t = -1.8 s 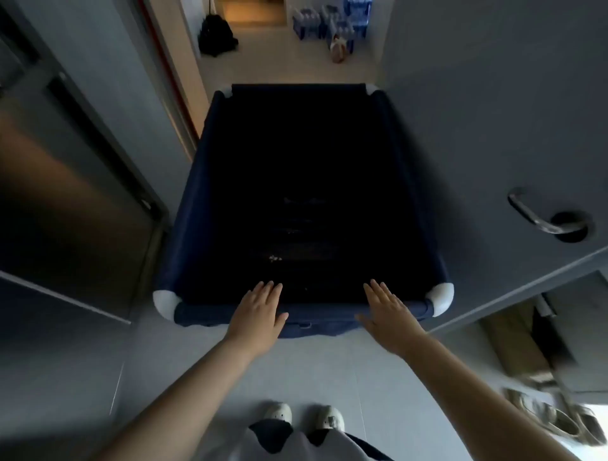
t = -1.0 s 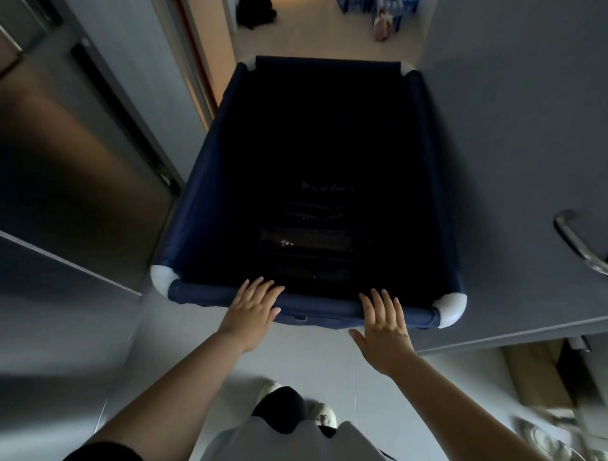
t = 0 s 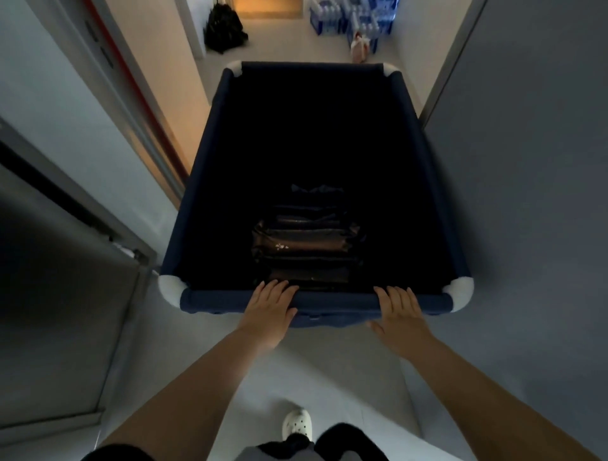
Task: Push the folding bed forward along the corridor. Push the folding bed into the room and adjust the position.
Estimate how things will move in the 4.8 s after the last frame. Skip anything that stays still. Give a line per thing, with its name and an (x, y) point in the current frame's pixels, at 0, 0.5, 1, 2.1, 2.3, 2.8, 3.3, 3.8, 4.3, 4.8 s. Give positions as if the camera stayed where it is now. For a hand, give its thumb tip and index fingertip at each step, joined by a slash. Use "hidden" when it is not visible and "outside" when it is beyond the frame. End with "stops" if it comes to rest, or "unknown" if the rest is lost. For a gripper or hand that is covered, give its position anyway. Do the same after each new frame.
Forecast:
navy blue folding bed: (314, 186) (314, 121) (312, 67) (326, 0) outside (321, 1) (318, 21) (321, 32) (321, 26) (311, 13)
left hand: (294, 302)/(294, 279) (296, 216)/(296, 200) (298, 144)/(299, 133) (312, 55)/(313, 49) (316, 50)/(316, 44) (330, 52)/(330, 45) (350, 81)/(356, 62) (349, 108)/(364, 87) (351, 102)/(364, 82) (328, 84)/(342, 68)
right hand: (368, 315)/(377, 281) (356, 225)/(364, 202) (347, 153)/(356, 137) (349, 58)/(354, 55) (353, 50)/(356, 47) (363, 45)/(367, 48) (383, 60)/(392, 59) (383, 89)/(399, 81) (383, 85)/(398, 76) (360, 72)/(373, 65)

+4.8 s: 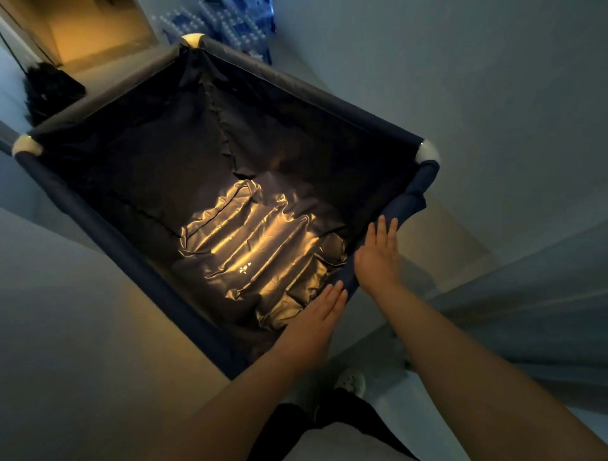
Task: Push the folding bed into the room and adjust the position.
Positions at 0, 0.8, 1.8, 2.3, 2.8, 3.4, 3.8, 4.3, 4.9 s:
navy blue folding bed: (226, 190) (192, 185) (248, 217) (268, 203) (270, 156) (278, 103) (275, 78) (261, 61) (243, 75)
left hand: (328, 322)/(343, 286) (227, 363)/(258, 326) (353, 399)/(382, 381) (351, 402)/(386, 392) (277, 335)/(306, 339) (214, 235)/(239, 226) (215, 190)/(245, 177) (222, 176)/(239, 161) (278, 198)/(298, 180)
right hand: (360, 247)/(374, 222) (321, 303)/(347, 275) (433, 330)/(448, 289) (442, 347)/(464, 310) (375, 325)/(406, 298) (303, 243)/(334, 232) (293, 198)/(321, 185) (305, 169)/(330, 152) (349, 166)/(364, 135)

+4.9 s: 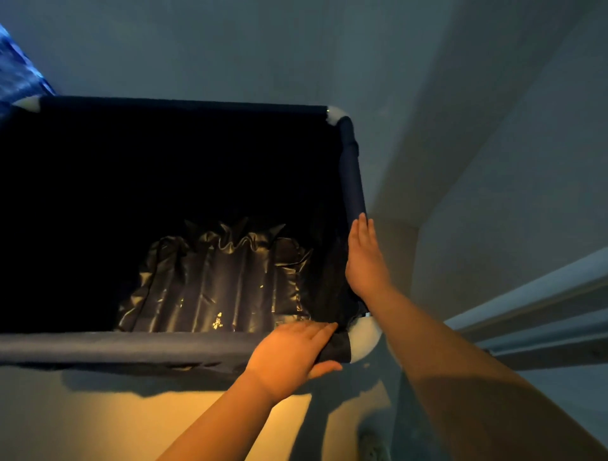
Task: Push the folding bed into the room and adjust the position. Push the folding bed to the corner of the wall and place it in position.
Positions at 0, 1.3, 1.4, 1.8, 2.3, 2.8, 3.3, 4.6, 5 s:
navy blue folding bed: (166, 228) (328, 215) (338, 208) (366, 168) (383, 142) (350, 134) (363, 145) (383, 138) (384, 138)
left hand: (342, 362)/(337, 315) (500, 284)/(508, 253) (507, 278)/(517, 250) (522, 272)/(532, 251) (486, 266)/(502, 248) (453, 258)/(472, 239) (502, 250)/(514, 233) (515, 249)/(530, 234) (514, 243)/(528, 227)
right hand: (362, 256)/(359, 217) (477, 196)/(466, 166) (488, 198)/(477, 167) (512, 207)/(524, 175) (508, 215)/(528, 188) (491, 209)/(503, 178) (515, 199)/(521, 168) (521, 206)/(538, 175) (520, 200)/(533, 169)

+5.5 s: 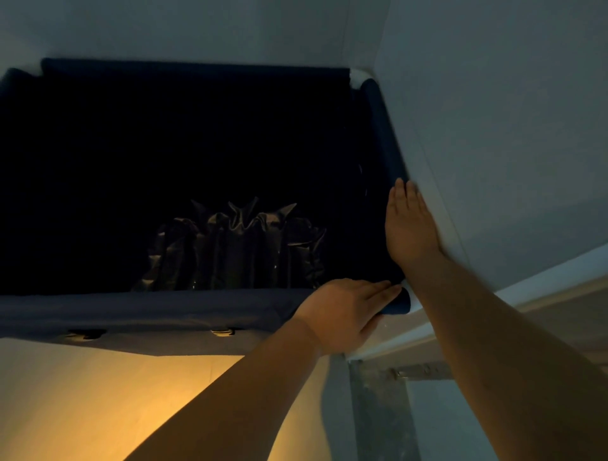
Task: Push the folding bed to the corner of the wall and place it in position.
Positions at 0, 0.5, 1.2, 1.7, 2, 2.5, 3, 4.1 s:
navy blue folding bed: (185, 190) (185, 189) (148, 190) (137, 185) (142, 182) (134, 184) (123, 184) (121, 183)
left hand: (380, 310)/(397, 279) (381, 300)/(396, 272) (227, 314)/(239, 273) (173, 311)/(183, 275) (180, 309)/(187, 274) (184, 307)/(191, 275) (181, 306)/(191, 274) (178, 304)/(189, 271)
right hand: (391, 225)/(396, 185) (388, 224)/(395, 180) (377, 264)/(391, 241) (358, 281)/(372, 257) (355, 282)/(374, 260) (336, 297)/(347, 277) (343, 290)/(361, 271) (343, 292)/(358, 276)

